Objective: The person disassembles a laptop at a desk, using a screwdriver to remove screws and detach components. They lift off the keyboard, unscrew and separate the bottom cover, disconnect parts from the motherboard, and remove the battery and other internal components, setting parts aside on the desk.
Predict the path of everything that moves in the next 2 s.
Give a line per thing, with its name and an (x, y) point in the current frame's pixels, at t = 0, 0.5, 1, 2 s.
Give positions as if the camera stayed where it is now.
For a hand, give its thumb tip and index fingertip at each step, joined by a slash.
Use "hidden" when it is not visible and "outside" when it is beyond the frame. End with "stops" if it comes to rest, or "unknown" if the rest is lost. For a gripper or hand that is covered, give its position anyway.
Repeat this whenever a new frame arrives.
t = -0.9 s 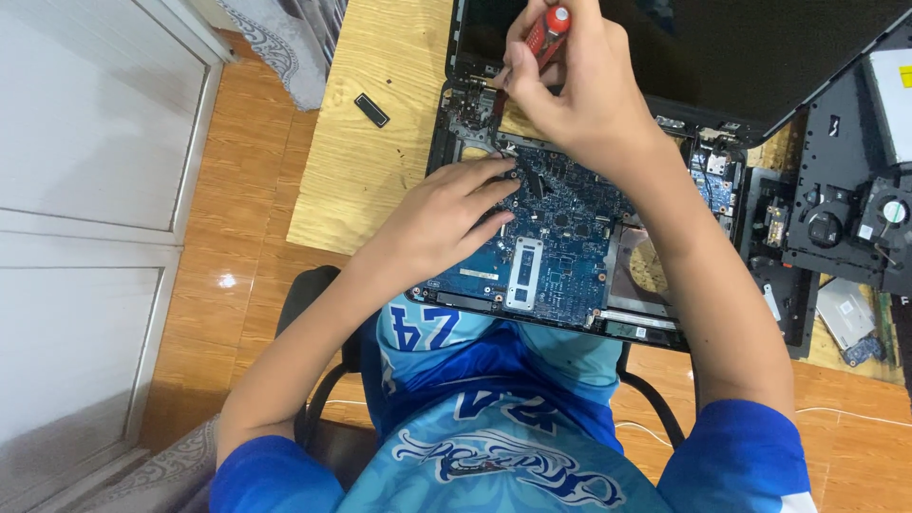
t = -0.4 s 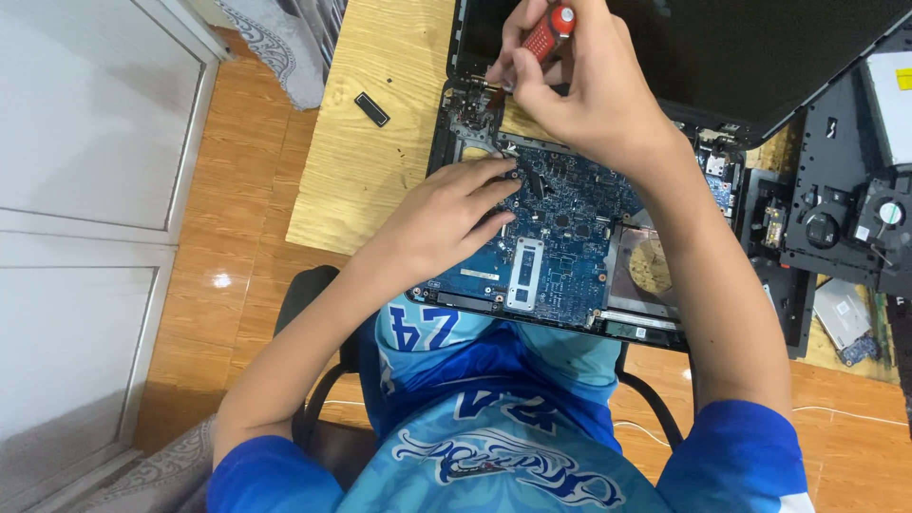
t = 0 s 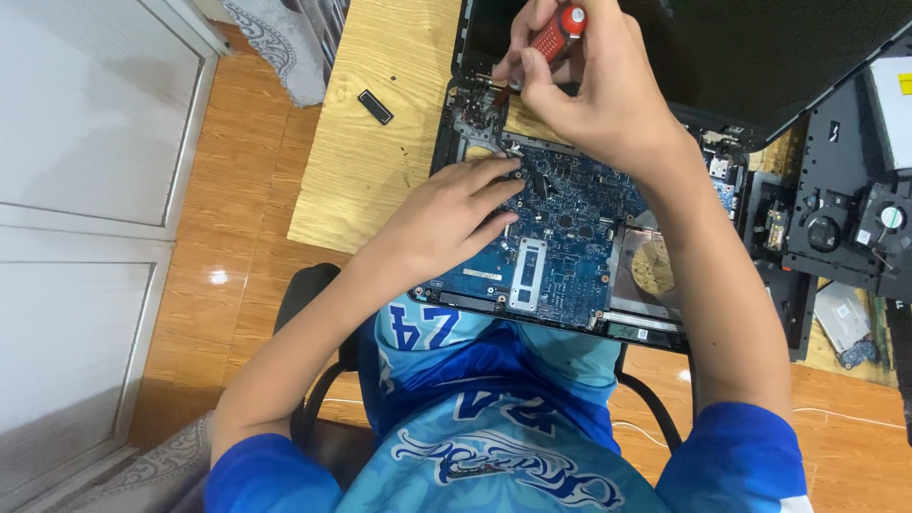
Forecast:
red-handled screwdriver: (549, 44) (555, 46) (548, 44) (530, 26)
left hand: (511, 220)/(518, 184) (492, 161)/(504, 134) (481, 104)/(493, 80) (489, 111)/(490, 93)
right hand: (530, 54)/(543, 30) (528, 56)/(553, 36) (525, 53)/(547, 33) (500, 35)/(536, 17)

